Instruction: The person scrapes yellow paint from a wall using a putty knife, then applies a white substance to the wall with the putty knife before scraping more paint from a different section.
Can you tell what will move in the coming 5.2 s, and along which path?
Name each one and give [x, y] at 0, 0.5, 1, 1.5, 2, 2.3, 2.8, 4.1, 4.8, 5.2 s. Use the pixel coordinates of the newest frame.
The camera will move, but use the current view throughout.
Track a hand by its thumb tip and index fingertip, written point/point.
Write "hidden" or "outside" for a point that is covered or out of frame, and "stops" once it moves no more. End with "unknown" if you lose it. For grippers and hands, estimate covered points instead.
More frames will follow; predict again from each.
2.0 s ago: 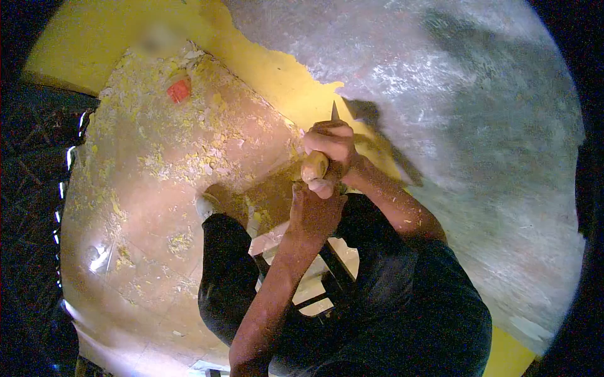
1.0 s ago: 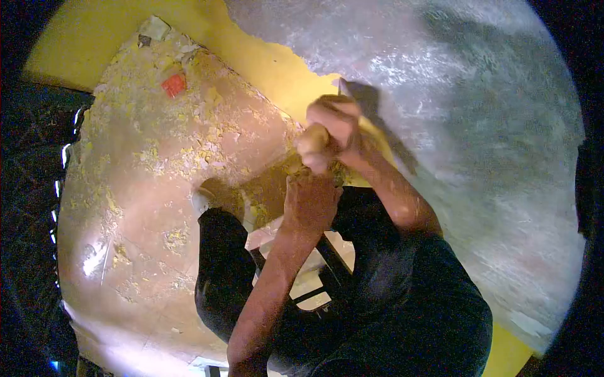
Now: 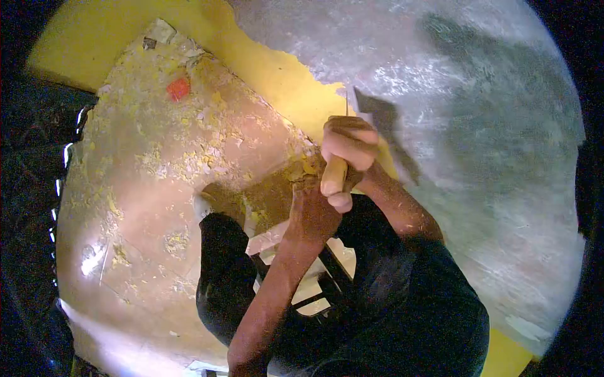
wooden-handled putty knife: [339, 154] [328, 152] [329, 151] [321, 147] [313, 147] [312, 142] [312, 137] [324, 128] [329, 142] [314, 136]
right hand: [313, 181]/[319, 153] [301, 174]/[304, 152] [297, 157]/[316, 149] [296, 150]/[307, 142] [291, 157]/[300, 145] [291, 161]/[309, 144] [298, 142]/[306, 139] [308, 147]/[320, 137] [300, 158]/[315, 149] [294, 156]/[305, 140]

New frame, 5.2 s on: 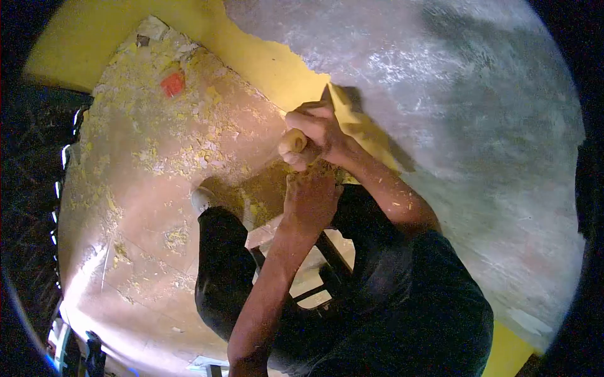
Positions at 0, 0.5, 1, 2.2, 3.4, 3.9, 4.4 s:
right hand: [287, 147]/[298, 130] [290, 139]/[304, 131] [287, 145]/[297, 133] [282, 139]/[287, 129] [276, 138]/[294, 125] [276, 151]/[285, 127] [290, 138]/[288, 129]

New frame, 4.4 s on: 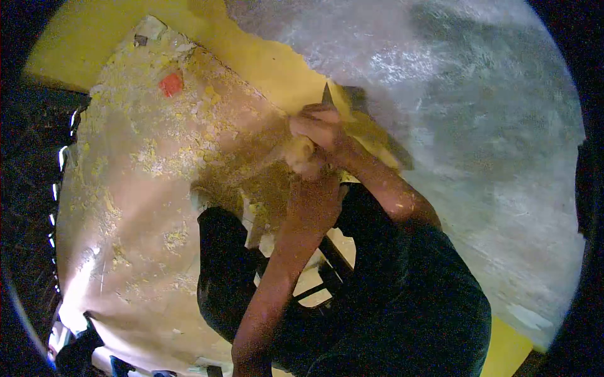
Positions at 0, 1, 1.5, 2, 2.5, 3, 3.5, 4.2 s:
wooden-handled putty knife: [311, 130] [308, 126] [308, 118] [309, 124] [325, 145] [346, 163] [469, 324] [491, 334]
left hand: [344, 188]/[331, 176] [342, 188]/[327, 177] [342, 189]/[328, 182] [342, 188]/[328, 182] [327, 190]/[316, 188] [339, 191]/[328, 189] [426, 277]/[417, 258] [479, 341]/[476, 338]
right hand: [292, 136]/[290, 127] [290, 145]/[302, 133] [284, 143]/[298, 134] [284, 155]/[299, 139] [293, 157]/[314, 140] [325, 201]/[341, 163] [496, 328]/[472, 332] [508, 324]/[498, 332]

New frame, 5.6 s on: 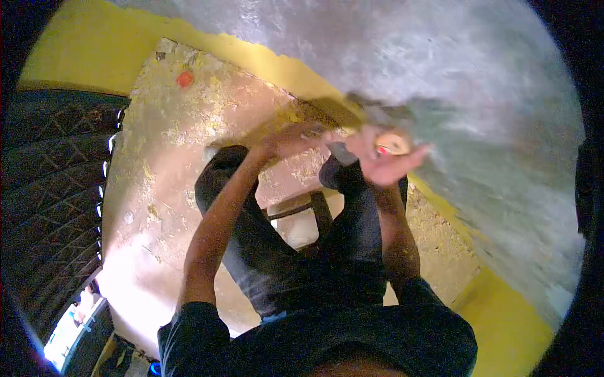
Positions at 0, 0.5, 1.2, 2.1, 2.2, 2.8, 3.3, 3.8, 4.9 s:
wooden-handled putty knife: [373, 147] [285, 78] [270, 90] [272, 92] [269, 85] [272, 85] [269, 90] [271, 88] [264, 93]
left hand: [327, 146]/[324, 129] [296, 132]/[292, 123] [301, 137]/[302, 117] [298, 125]/[298, 117] [297, 127]/[298, 116] [299, 128]/[298, 123] [298, 130]/[295, 114] [303, 130]/[299, 116] [298, 119]/[296, 105]
right hand: [425, 145]/[378, 153] [268, 102]/[285, 84] [258, 112]/[272, 93] [257, 108]/[270, 92] [255, 106]/[269, 91] [263, 99]/[273, 88] [260, 101]/[267, 95] [260, 104]/[264, 97] [253, 116]/[261, 95]

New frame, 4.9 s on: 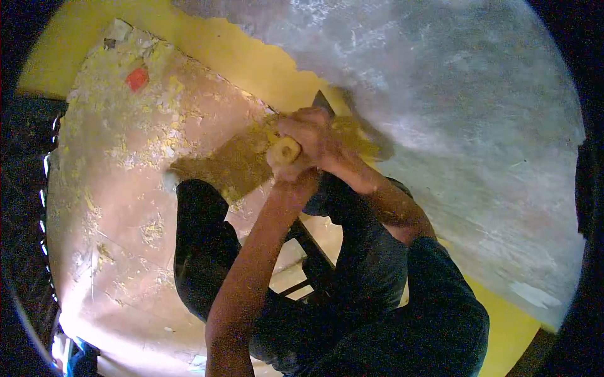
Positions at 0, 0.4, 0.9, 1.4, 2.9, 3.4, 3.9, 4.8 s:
wooden-handled putty knife: [296, 135] [308, 142] [300, 129] [297, 128] [302, 118] [304, 119] [306, 125] [299, 127]
left hand: [323, 165]/[320, 146] [319, 168]/[317, 148] [318, 164]/[316, 153] [317, 168]/[314, 151] [317, 178]/[311, 162] [320, 172]/[312, 160] [296, 145]/[304, 133] [314, 160]/[310, 146]
right hand: [278, 169]/[290, 136] [287, 178]/[306, 143] [291, 143]/[302, 133] [281, 144]/[298, 131] [278, 131]/[288, 125] [290, 132]/[301, 119] [290, 132]/[299, 120] [284, 157]/[294, 128]

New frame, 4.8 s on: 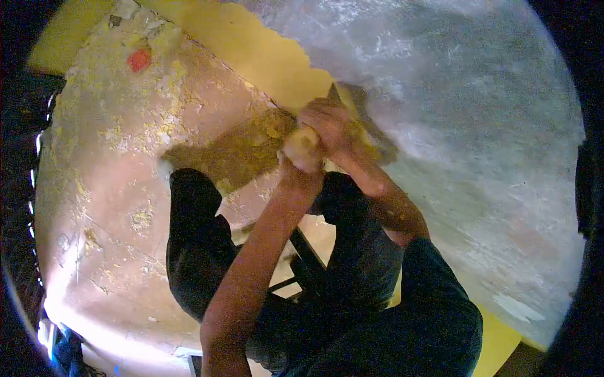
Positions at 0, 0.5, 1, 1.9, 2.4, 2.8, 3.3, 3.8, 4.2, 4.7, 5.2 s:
wooden-handled putty knife: [312, 127] [315, 125] [306, 129] [313, 111] [310, 115] [300, 129] [306, 123] [305, 116] [312, 120] [315, 126] [314, 128]
left hand: [317, 160]/[314, 145] [319, 169]/[317, 151] [322, 166]/[322, 153] [320, 160]/[318, 143] [318, 162]/[314, 156] [321, 168]/[322, 157] [317, 171]/[312, 158] [322, 169]/[312, 158] [315, 160]/[311, 146] [318, 165]/[310, 139] [318, 167]/[312, 148]
right hand: [294, 157]/[308, 128] [288, 126]/[302, 117] [291, 151]/[306, 129] [306, 128]/[318, 120] [297, 110]/[307, 107] [283, 137]/[294, 122] [295, 126]/[307, 119] [298, 118]/[309, 115] [296, 139]/[304, 126] [290, 144]/[307, 122] [278, 126]/[298, 114]

